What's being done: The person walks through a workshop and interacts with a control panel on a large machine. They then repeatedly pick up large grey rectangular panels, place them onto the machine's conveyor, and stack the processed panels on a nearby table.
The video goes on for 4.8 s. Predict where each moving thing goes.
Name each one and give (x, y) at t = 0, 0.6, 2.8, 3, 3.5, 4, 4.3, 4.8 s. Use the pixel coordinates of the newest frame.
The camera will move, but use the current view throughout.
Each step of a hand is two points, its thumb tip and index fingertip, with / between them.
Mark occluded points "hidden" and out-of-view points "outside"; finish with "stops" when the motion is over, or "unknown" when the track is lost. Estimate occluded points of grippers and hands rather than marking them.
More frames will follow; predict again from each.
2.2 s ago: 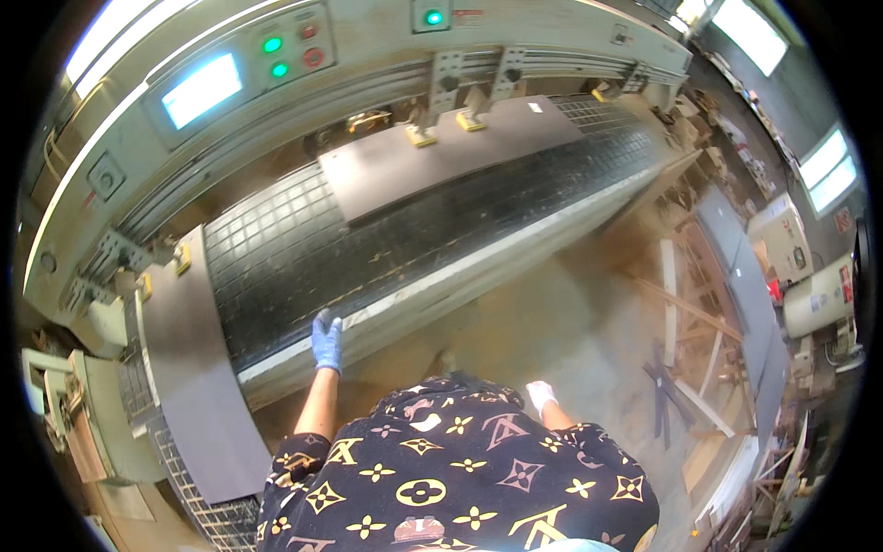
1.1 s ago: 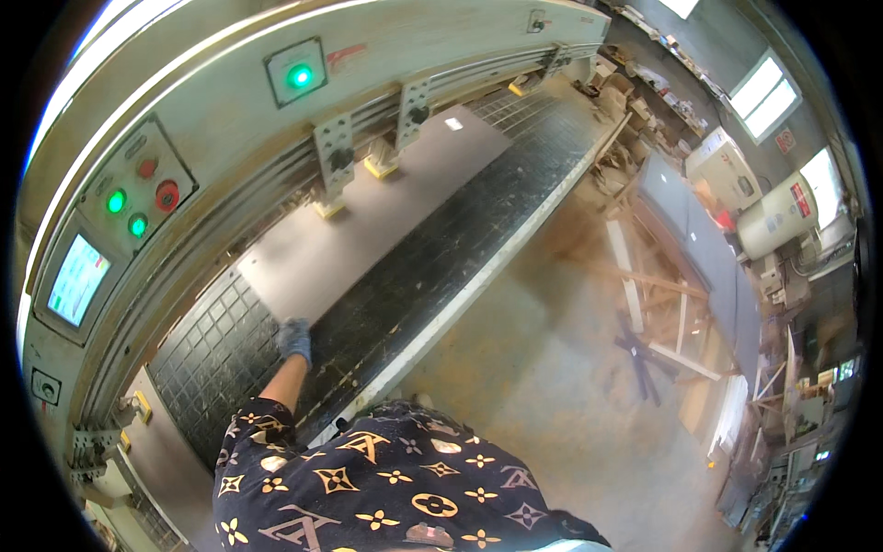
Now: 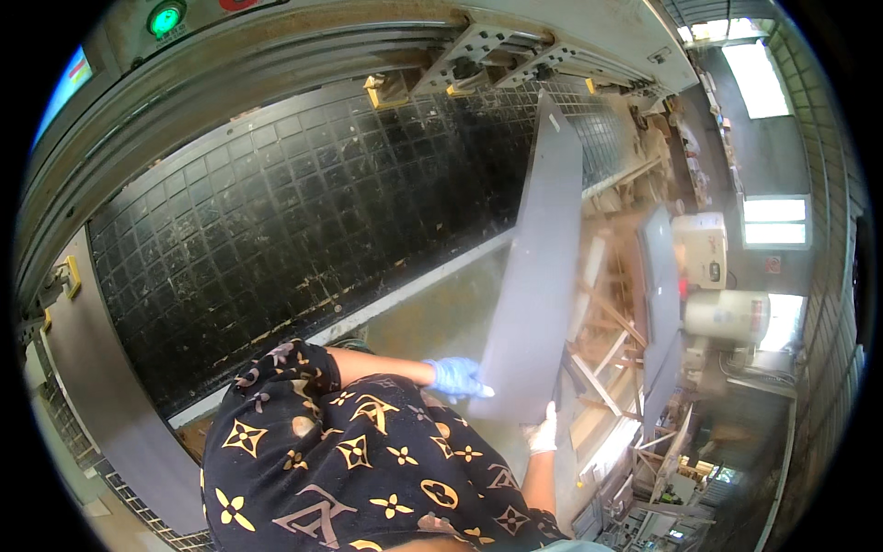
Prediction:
long grey panel with label: (541, 262) (538, 289) hidden hidden hidden hidden hidden hidden
left hand: (492, 393)/(480, 385) (487, 412)/(472, 399) (523, 409)/(519, 409) (495, 466)/(493, 464) outside outside outside outside
right hand: (554, 402)/(540, 397) (524, 418)/(510, 400) (412, 434)/(410, 431) (382, 423)/(381, 420) (381, 436)/(376, 432) outside outside outside/(390, 540)

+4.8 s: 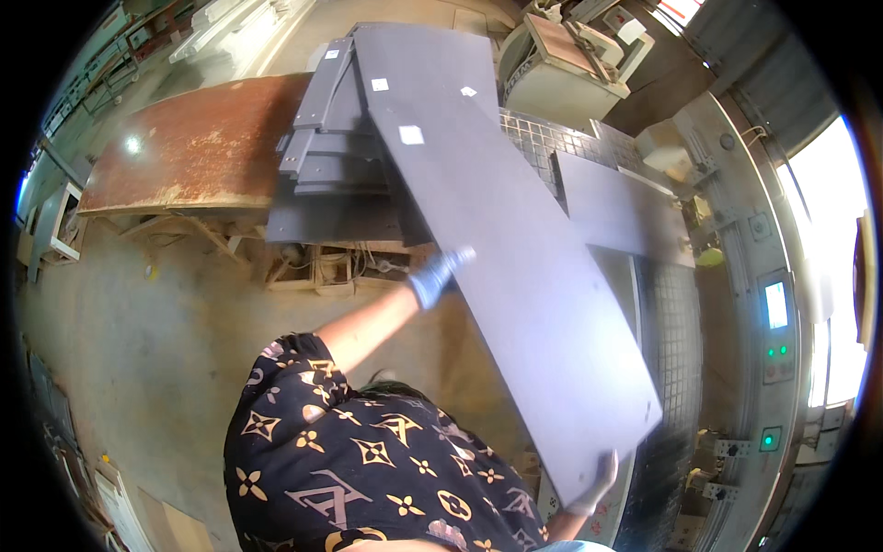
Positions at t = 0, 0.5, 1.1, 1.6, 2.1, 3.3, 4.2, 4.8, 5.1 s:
long grey panel with label: (517, 283) (637, 443) (610, 433) (608, 450) (628, 446) (610, 481) stops
large grey panel: (407, 69) (407, 69) (407, 69) (407, 69) (407, 69) (407, 69) (312, 67) (260, 190) (263, 326)
left hand: (473, 255)/(474, 254) (618, 428)/(611, 431) (546, 399)/(545, 387) (316, 361)/(312, 356) (388, 358)/(383, 351) (373, 341)/(355, 323) (335, 168)/(338, 143) (287, 363)/(266, 356) (324, 471)/(305, 454)
right hand: (614, 452)/(603, 437) outside (574, 472)/(587, 478) (567, 464)/(582, 470) (610, 455)/(617, 460) (733, 407)/(741, 406) (475, 248)/(476, 242) (308, 158)/(297, 174) (310, 220)/(296, 238)

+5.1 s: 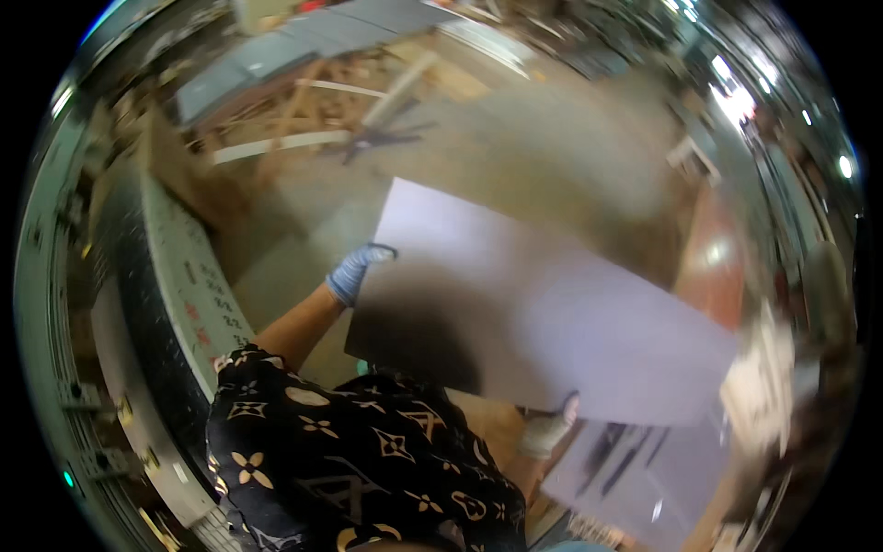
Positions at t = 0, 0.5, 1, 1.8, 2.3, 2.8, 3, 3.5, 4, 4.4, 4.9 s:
large grey panel: (531, 310) (323, 160) (340, 52) (330, 36) stops
wide grey panel: outside outside outside outside outside outside outside outside (418, 358) (403, 133) (351, 58)
left hand: (382, 256)/(404, 253) (234, 246)/(250, 234) (337, 94)/(340, 94) (374, 41)/(376, 42) (523, 213)/(521, 212) (548, 355)/(539, 360) (563, 384)/(556, 391) (568, 481)/(573, 498) (485, 408)/(474, 396) (391, 226)/(394, 233) (316, 115)/(314, 127)
right hand: (573, 395)/(565, 374) (404, 157)/(394, 160) (381, 71)/(376, 76) (502, 201)/(501, 207) (449, 305)/(450, 307) (461, 435)/(456, 433) (506, 495)/(496, 489) (471, 491)/(468, 490) (469, 248)/(454, 253) (495, 126)/(486, 131) (425, 82)/(420, 86)

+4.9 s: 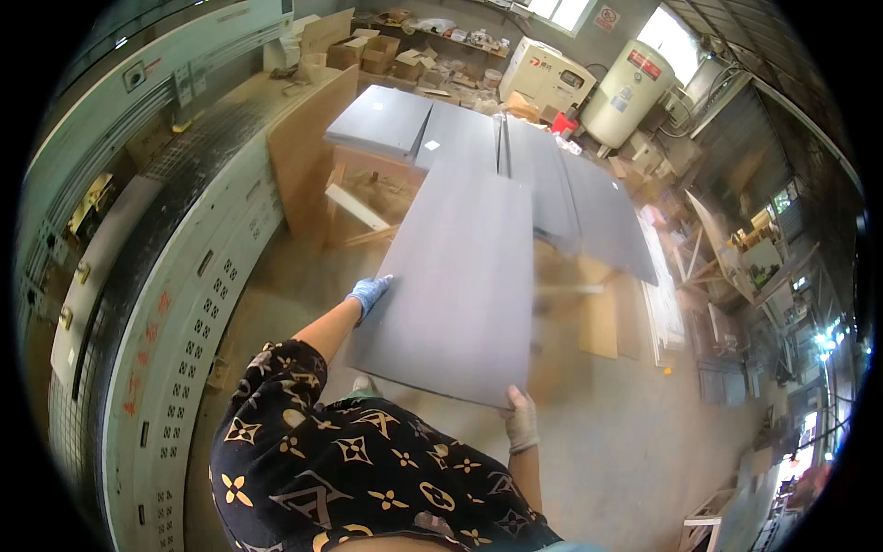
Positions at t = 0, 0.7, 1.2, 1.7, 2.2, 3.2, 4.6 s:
wide grey panel: (455, 283) (492, 154) (447, 134) hidden hidden hidden hidden
left hand: (394, 279)/(389, 283) (274, 422)/(268, 430) (389, 456)/(392, 459) (250, 547)/(251, 547) outside unknown
right hand: (517, 392)/(513, 384) (494, 218)/(505, 219) (314, 331)/(310, 328) (228, 364)/(230, 363) (146, 454)/(148, 453) (174, 525)/(176, 525) (110, 488)/(112, 483)

